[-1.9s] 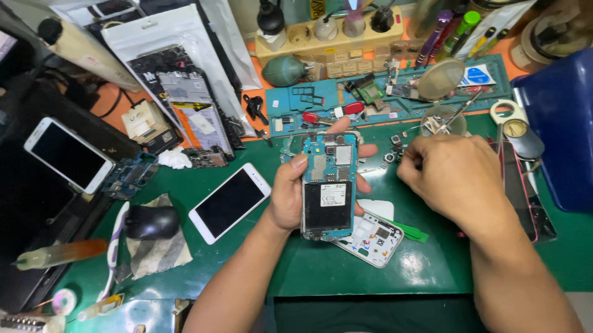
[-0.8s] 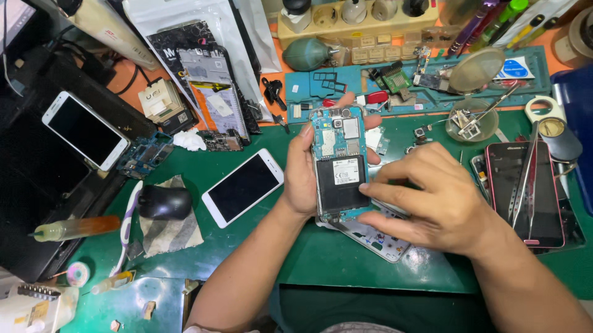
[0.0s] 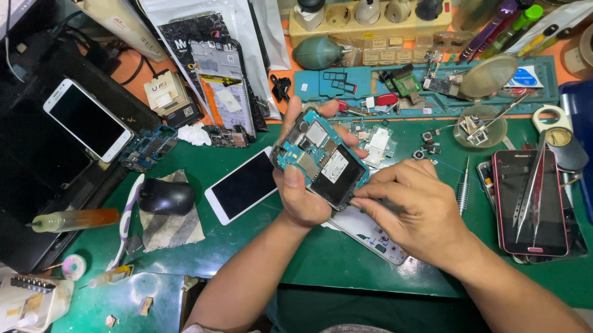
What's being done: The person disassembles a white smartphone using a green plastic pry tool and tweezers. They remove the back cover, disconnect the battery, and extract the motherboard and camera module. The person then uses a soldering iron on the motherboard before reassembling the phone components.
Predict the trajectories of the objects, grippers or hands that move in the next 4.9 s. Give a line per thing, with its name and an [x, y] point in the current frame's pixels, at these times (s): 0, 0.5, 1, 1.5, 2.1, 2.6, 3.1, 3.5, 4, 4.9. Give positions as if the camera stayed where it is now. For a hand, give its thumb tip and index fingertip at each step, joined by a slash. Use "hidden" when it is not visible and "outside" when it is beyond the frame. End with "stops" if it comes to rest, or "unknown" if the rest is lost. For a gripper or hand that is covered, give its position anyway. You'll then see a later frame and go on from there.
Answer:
white phone display assembly: [329, 166] [325, 164] [340, 164] [339, 165] [346, 169] [365, 175] [383, 173] [396, 172] [394, 171] [380, 227]
blue phone motherboard: [307, 145] [304, 142] [331, 127] [334, 128] [341, 136] [370, 149] [388, 149] [400, 147] [405, 155] [426, 146]
small camera module: [304, 127] [297, 123] [330, 116] [332, 119] [343, 128] hidden hidden hidden hidden hidden
left hand: [292, 170]/[296, 100] [287, 162]/[286, 101] [312, 118]/[339, 87] [311, 123]/[344, 85] [304, 132]/[353, 92] [335, 166]/[371, 107] [385, 204]/[386, 116] [404, 211]/[398, 115] [406, 205]/[396, 114] [383, 222]/[398, 190]
right hand: [353, 202]/[356, 194] [357, 200]/[361, 194] [357, 214]/[357, 199] [358, 226]/[356, 205] [363, 223]/[368, 193] [366, 185]/[389, 143] [389, 181]/[403, 135] [399, 189]/[408, 144] [415, 190]/[413, 148] [461, 142]/[447, 134]

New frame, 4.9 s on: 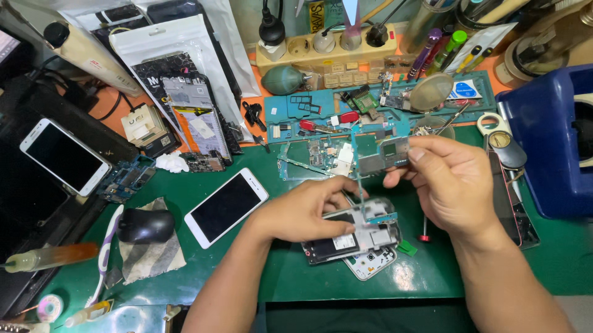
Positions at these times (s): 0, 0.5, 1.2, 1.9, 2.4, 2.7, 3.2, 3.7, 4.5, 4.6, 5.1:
blue phone motherboard: [382, 157] [362, 165] [344, 177] [346, 180] [329, 160] [335, 163] [352, 151] [326, 167] [316, 148] [308, 144] [332, 150]
small camera module: hidden hidden hidden [360, 171] [390, 167] hidden hidden hidden hidden hidden hidden
left hand: [351, 231]/[363, 200] [343, 236]/[359, 173] [342, 173]/[326, 196] [340, 173]/[350, 168] [316, 150]/[326, 168] [327, 163]/[336, 152] [338, 168]/[324, 142] [312, 159]/[342, 143] [302, 144]/[292, 170] [291, 140]/[289, 165] [321, 151]/[313, 132]
right hand: [410, 152]/[399, 146] [389, 165]/[374, 159] [362, 169]/[362, 161] [364, 172]/[367, 167] [378, 167]/[375, 160] [356, 179]/[357, 163] [375, 164]/[383, 154] [344, 198]/[345, 165] [359, 190]/[354, 172] [356, 200]/[350, 186] [361, 182]/[361, 166]

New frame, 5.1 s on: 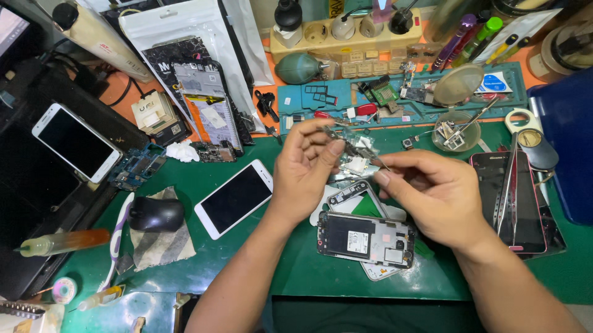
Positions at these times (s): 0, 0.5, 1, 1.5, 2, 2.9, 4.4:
blue phone motherboard: [350, 144] [332, 154] [350, 167] [338, 164] [334, 162] [336, 178] [343, 177]
metal tweezers: [509, 187] [509, 187] [509, 187] [509, 187] [504, 185] [415, 221] [403, 232]
left hand: [339, 145]/[330, 124] [315, 146]/[333, 110] [329, 157]/[365, 130] [314, 143]/[354, 125] [307, 141]/[349, 124] [310, 157]/[358, 148] [320, 152]/[364, 145]
right hand: [380, 179]/[380, 162] [385, 176]/[386, 164] [364, 178]/[367, 170] [533, 143]/[535, 137] [502, 191]/[524, 212] [384, 217]/[379, 200] [373, 209]/[365, 199]

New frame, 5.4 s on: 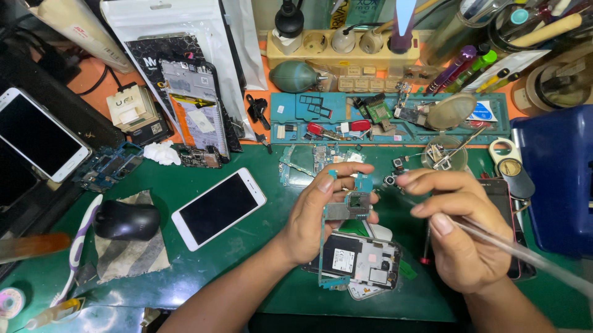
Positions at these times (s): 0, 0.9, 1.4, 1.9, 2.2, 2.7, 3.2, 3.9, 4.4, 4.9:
blue phone motherboard: [348, 203] [357, 220] [347, 209] [344, 208] [333, 194] [326, 193] [327, 196] [345, 209] [346, 185] [347, 181]
metal tweezers: [500, 242] [546, 198] [534, 208] [521, 219] [513, 226] [390, 219] [399, 209] [431, 237] [407, 231] [401, 235]
left hand: [330, 179]/[368, 170] [342, 192]/[383, 191] [327, 180]/[369, 177] [325, 180]/[372, 175] [308, 167]/[356, 159] [297, 170]/[349, 155] [294, 178]/[351, 148] [316, 187]/[352, 183] [339, 195]/[340, 187] [343, 196]/[344, 183]
right hand: [442, 218]/[419, 211] [468, 170]/[482, 168] [554, 161]/[581, 150] outside [471, 217]/[449, 221] [387, 232]/[404, 233] [401, 224]/[419, 228] [375, 233]/[395, 183] [363, 250]/[369, 202] [360, 249]/[370, 223]

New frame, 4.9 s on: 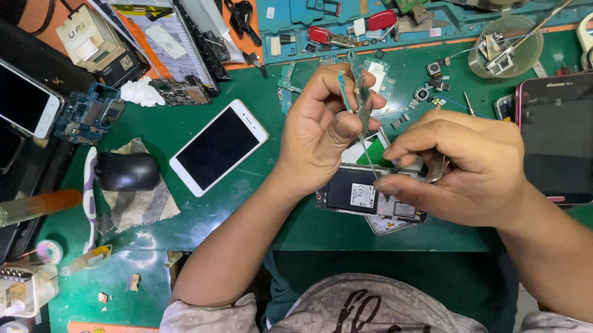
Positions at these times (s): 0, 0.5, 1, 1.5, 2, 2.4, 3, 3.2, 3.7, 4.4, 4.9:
white phone display assembly: [369, 195] [369, 195] [369, 195] [369, 195] [369, 195] [369, 195] [369, 195] [369, 195] [377, 196] [286, 130] [285, 122]
blue phone motherboard: [358, 100] [359, 97] [359, 95] [380, 89] outside [384, 58] [391, 68] [448, 30] outside outside outside
metal tweezers: [434, 168] [429, 175] [429, 176] [450, 169] outside [514, 123] [498, 128] [561, 115] [591, 89] hidden hidden
left hand: [349, 121]/[354, 104] [353, 119]/[353, 105] [354, 119]/[353, 105] [355, 119]/[362, 100] [409, 164]/[398, 129] [350, 112]/[335, 67] [356, 117]/[344, 75] [390, 166]/[383, 108] [390, 233]/[415, 176] [296, 82]/[354, 67] [293, 76]/[341, 62]
right hand: [378, 189]/[391, 155] [371, 183]/[391, 167] [375, 175]/[392, 170] [403, 147]/[419, 155] [516, 77]/[504, 76] [434, 114]/[427, 119] [419, 133]/[414, 109] [461, 121]/[464, 100] [499, 93]/[489, 71] [591, 57]/[583, 36] [562, 67]/[544, 50]

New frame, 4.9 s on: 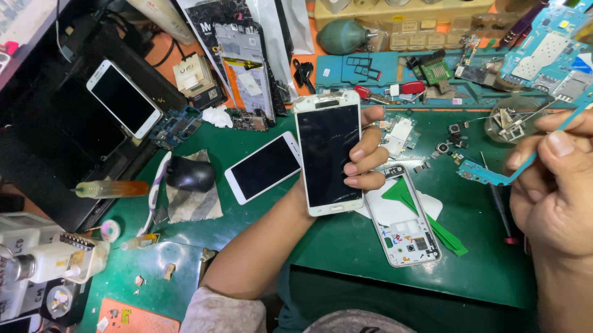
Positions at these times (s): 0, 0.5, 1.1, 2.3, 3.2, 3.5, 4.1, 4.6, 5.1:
white phone display assembly: [330, 153] [384, 141] [396, 139] [396, 223] [392, 232] stops
blue phone motherboard: [553, 57] [550, 61] [530, 72] [480, 99] [350, 122] [349, 111] [351, 112] [356, 116] [373, 124]
metal tweezers: hidden outside outside [589, 173] [488, 191] [470, 201] [481, 220] stops
left hand: [344, 119]/[382, 113] [355, 116]/[367, 114] [380, 138]/[388, 106] [417, 228]/[435, 197] [355, 136]/[342, 105] [356, 128]/[337, 78] [361, 133]/[338, 86] [367, 136]/[346, 89] [377, 142]/[359, 93]
right hand: [556, 139]/[543, 125] [556, 145]/[552, 132] [532, 147]/[534, 137] [505, 164]/[503, 146] [494, 218]/[498, 190] [512, 233]/[519, 216] unknown

